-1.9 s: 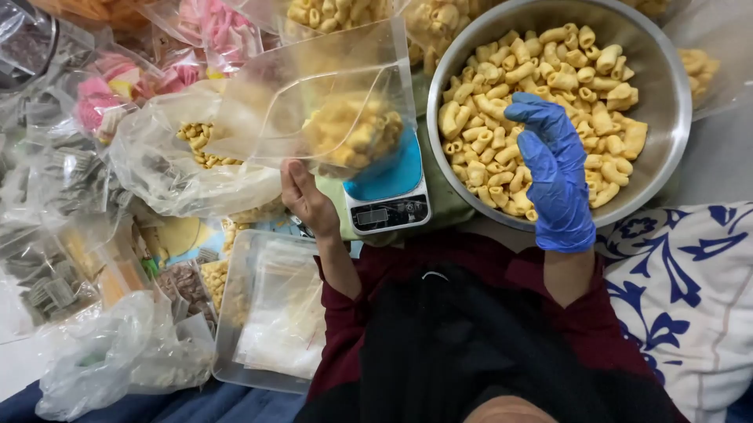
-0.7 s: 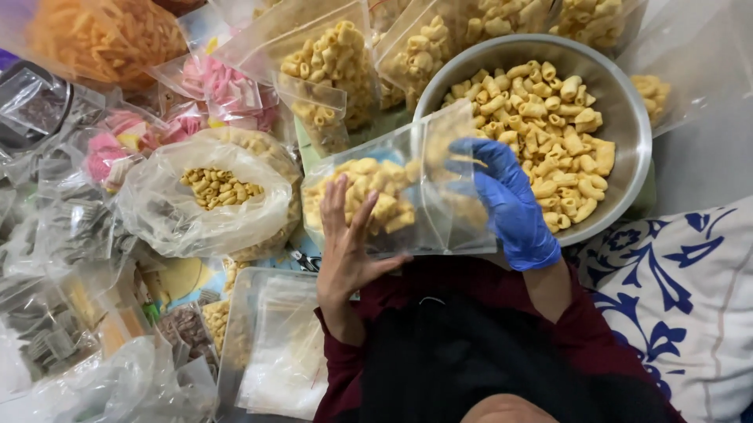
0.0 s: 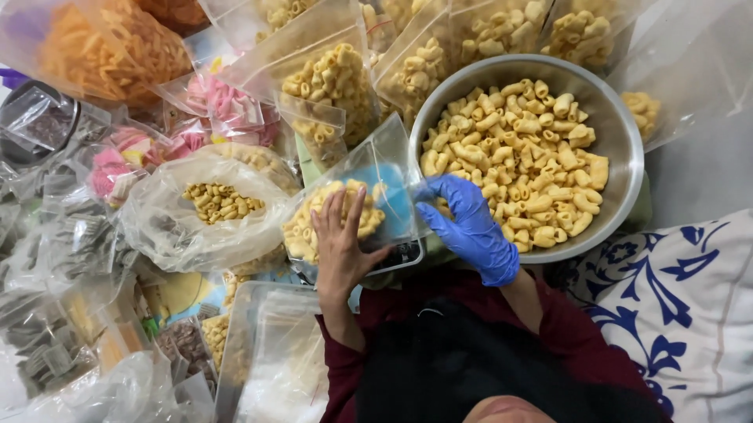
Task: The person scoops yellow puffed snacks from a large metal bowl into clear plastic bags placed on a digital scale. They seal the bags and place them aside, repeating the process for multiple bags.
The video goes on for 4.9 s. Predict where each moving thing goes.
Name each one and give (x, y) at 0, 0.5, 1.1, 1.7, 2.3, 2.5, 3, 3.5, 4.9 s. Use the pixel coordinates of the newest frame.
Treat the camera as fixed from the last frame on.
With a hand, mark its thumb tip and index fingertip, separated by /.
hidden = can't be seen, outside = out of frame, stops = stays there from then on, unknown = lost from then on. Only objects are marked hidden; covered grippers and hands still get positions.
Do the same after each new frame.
clear zip bag of yellow snacks: (362, 206) (367, 207) (376, 204) (378, 208) (384, 205) stops
handful of yellow puffed snacks: hidden hidden hidden (488, 200) (488, 178) (500, 178) (457, 195) hidden hidden
left hand: (393, 248)/(364, 189) (389, 261)/(352, 194) (378, 232)/(365, 202) (389, 236)/(374, 205) stops
right hand: (416, 206)/(413, 192) (419, 235)/(412, 232) (487, 222)/(505, 156) (486, 219)/(472, 192) (484, 161)/(501, 150) (505, 155)/(522, 149) (466, 180)/(441, 177) (473, 190)/(448, 163) (494, 238)/(511, 172)

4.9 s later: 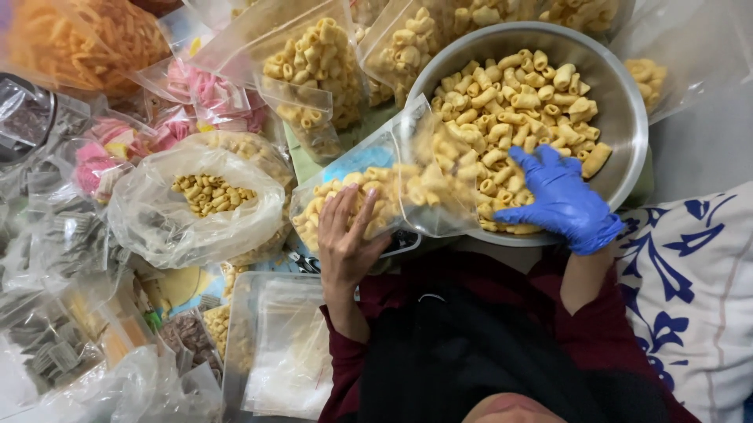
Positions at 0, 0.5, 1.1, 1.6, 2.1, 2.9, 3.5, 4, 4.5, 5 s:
handful of yellow puffed snacks: hidden (503, 182) (508, 167) (491, 170) (468, 176) hidden hidden hidden hidden hidden
handful of yellow puffed snacks: hidden hidden hidden hidden hidden hidden hidden (486, 187) (507, 158) (478, 170)
right hand: (497, 221)/(513, 151) (501, 202)/(495, 168) (483, 184)/(497, 150) (458, 190)/(485, 145) (445, 189)/(460, 144) (491, 228)/(501, 152) (480, 213)/(476, 182) (489, 212)/(475, 196) (485, 160)/(494, 142) (460, 171)/(472, 148)

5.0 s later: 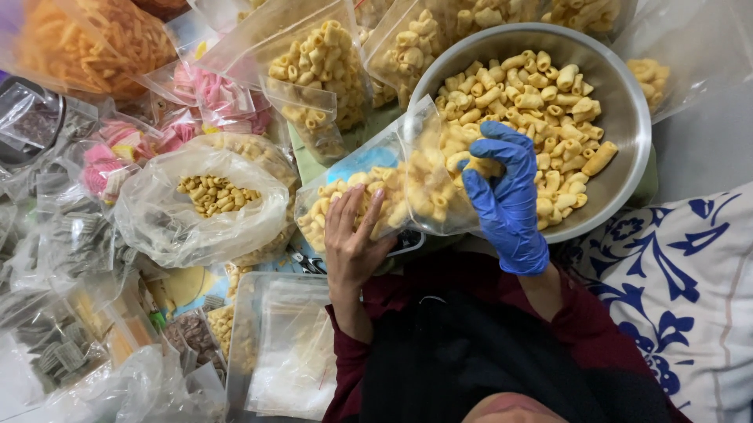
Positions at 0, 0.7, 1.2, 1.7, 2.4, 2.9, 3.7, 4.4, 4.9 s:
clear zip bag of yellow snacks: (391, 189) (390, 188) (373, 178) (346, 174) (324, 163) (318, 168) (383, 250) (397, 253) (395, 249)
left hand: (396, 222)/(383, 192) (396, 221)/(384, 191) (372, 215)/(358, 192) (304, 186)/(341, 183) (316, 228)/(270, 183) (275, 207)/(284, 200) (365, 228)/(359, 226) (400, 218)/(401, 215) (406, 212)/(404, 210)
right hand: (465, 167)/(477, 144) (488, 144)/(464, 120) (533, 141)/(510, 123) (526, 143)/(506, 134) (500, 152)/(488, 146) (477, 177)/(465, 165) (438, 248)/(422, 209) (425, 248)/(428, 223) (429, 237)/(431, 223)

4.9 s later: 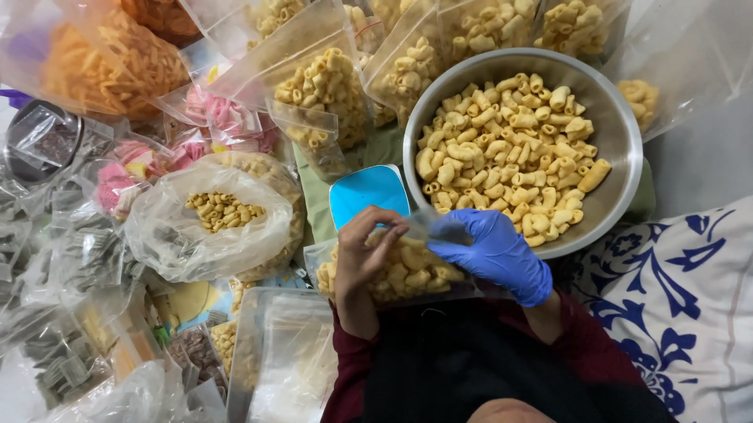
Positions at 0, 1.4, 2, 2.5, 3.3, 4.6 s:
right hand: (430, 249)/(432, 236) (417, 228)/(421, 226) (416, 221)/(418, 217) (417, 227)/(417, 223) (417, 236)/(420, 227) (416, 240)/(419, 230)

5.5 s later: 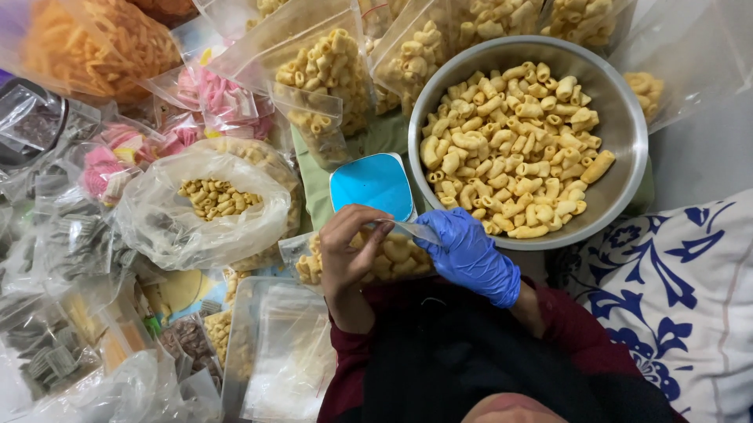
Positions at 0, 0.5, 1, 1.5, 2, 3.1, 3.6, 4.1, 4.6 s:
clear zip bag of yellow snacks: (384, 251) (356, 249) (355, 251) (357, 254) (360, 230) (380, 259) (387, 268) (379, 253) (376, 248)
left hand: (393, 220)/(391, 220) (306, 237)/(299, 239) (303, 222)/(299, 225) (299, 243)/(292, 227) (318, 257)/(311, 230) (336, 240)/(339, 239) (378, 240)/(382, 238) (365, 226)/(362, 220) (362, 217)/(363, 212)
right hand: (415, 236)/(419, 230) (423, 247)/(420, 231) (409, 235)/(417, 215) (416, 231)/(418, 223) (424, 233)/(429, 219) (417, 263)/(420, 211) (418, 255)/(418, 246) (412, 240)/(413, 235) (417, 234)/(416, 229)

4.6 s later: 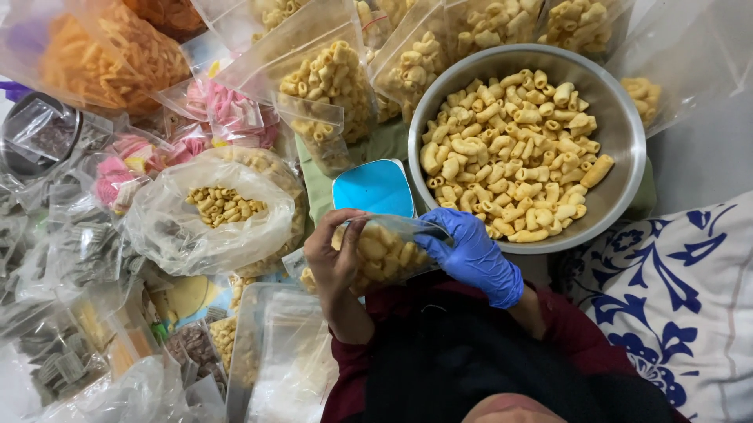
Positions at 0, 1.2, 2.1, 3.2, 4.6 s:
clear zip bag of yellow snacks: (376, 249) (379, 250) (378, 255) (378, 255) (345, 242)
left hand: (363, 219)/(364, 214) (383, 215)/(383, 214) (393, 225)/(392, 224) (400, 227)/(396, 223) (351, 188)/(352, 187)
right hand: (417, 235)/(416, 231) (408, 227)/(410, 225) (406, 230)/(407, 225) (407, 229)/(405, 225) (365, 203)/(363, 195)

